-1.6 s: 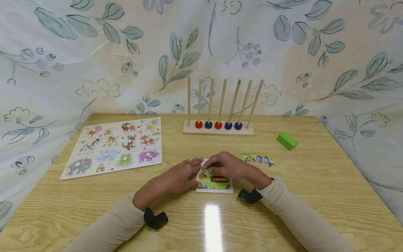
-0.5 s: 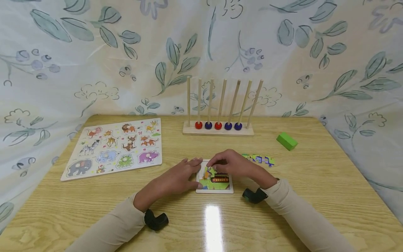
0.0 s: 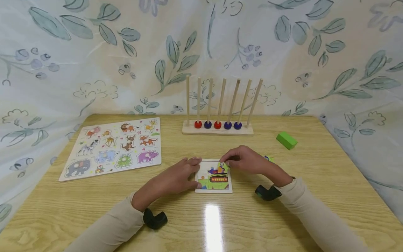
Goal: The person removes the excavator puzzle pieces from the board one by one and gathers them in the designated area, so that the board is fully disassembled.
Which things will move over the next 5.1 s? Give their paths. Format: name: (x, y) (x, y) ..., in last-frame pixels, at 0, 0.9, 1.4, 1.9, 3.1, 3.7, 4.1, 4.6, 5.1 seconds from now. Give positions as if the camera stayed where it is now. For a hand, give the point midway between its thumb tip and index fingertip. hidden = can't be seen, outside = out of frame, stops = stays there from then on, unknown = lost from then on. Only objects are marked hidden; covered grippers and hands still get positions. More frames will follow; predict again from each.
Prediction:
green and orange puzzle piece: (224, 167) (243, 168) (246, 170) (247, 171) hidden hidden hidden hidden hidden
right hand: (226, 164) (247, 163) (249, 166) (250, 163) (220, 167) stops

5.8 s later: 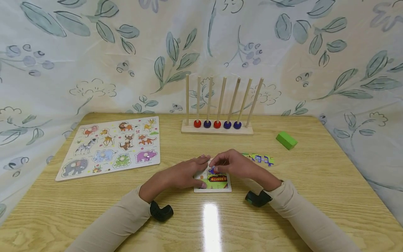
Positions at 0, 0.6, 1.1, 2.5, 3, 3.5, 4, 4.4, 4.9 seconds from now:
blue puzzle piece with excavator track: (213, 173) (215, 173) (226, 171) (257, 167) (260, 169) (261, 171) stops
right hand: (213, 168) (215, 169) (227, 166) (257, 162) (261, 164) (261, 167) (263, 164) (261, 160) (248, 161)

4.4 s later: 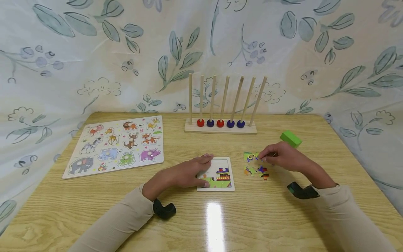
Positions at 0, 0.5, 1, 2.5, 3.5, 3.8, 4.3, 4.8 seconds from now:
right hand: (264, 160) (251, 161) (237, 164) (225, 164) (223, 166) (223, 167) (222, 169) (227, 166)

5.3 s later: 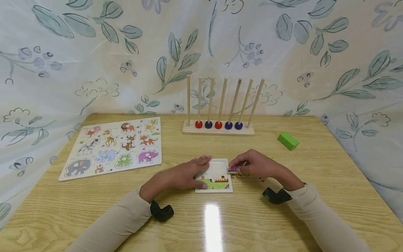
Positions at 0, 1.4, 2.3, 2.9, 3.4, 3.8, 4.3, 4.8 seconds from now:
purple puzzle piece with excavator track: (234, 171) (261, 166) (271, 172) stops
right hand: (235, 169) (263, 164) (273, 169) (272, 169) (271, 164) (259, 162) (241, 164) (214, 171)

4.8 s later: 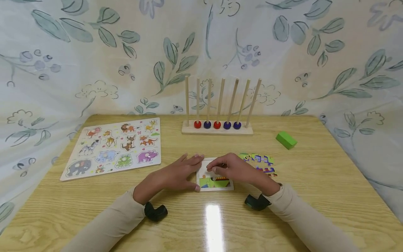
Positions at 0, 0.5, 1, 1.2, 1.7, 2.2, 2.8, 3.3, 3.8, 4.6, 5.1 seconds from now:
green puzzle piece with blue corner: (204, 183) (204, 183) (204, 183) (204, 182) (204, 182) (204, 182) (204, 182) (210, 181) (222, 177) (242, 180) (245, 184)
right hand: (212, 169) (208, 174) (206, 173) (206, 173) (206, 174) (204, 175) (205, 176) (212, 174) (223, 170) (243, 175) (246, 179)

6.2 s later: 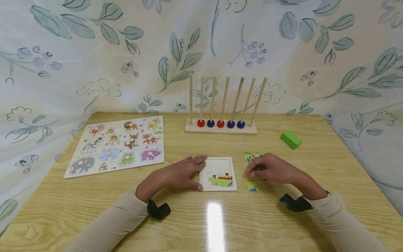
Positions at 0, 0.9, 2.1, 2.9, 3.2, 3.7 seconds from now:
left hand: (206, 176) (213, 172) (214, 178) (214, 179) unknown
right hand: (251, 175) (231, 175) (223, 180) (221, 180) (220, 179) (218, 179)

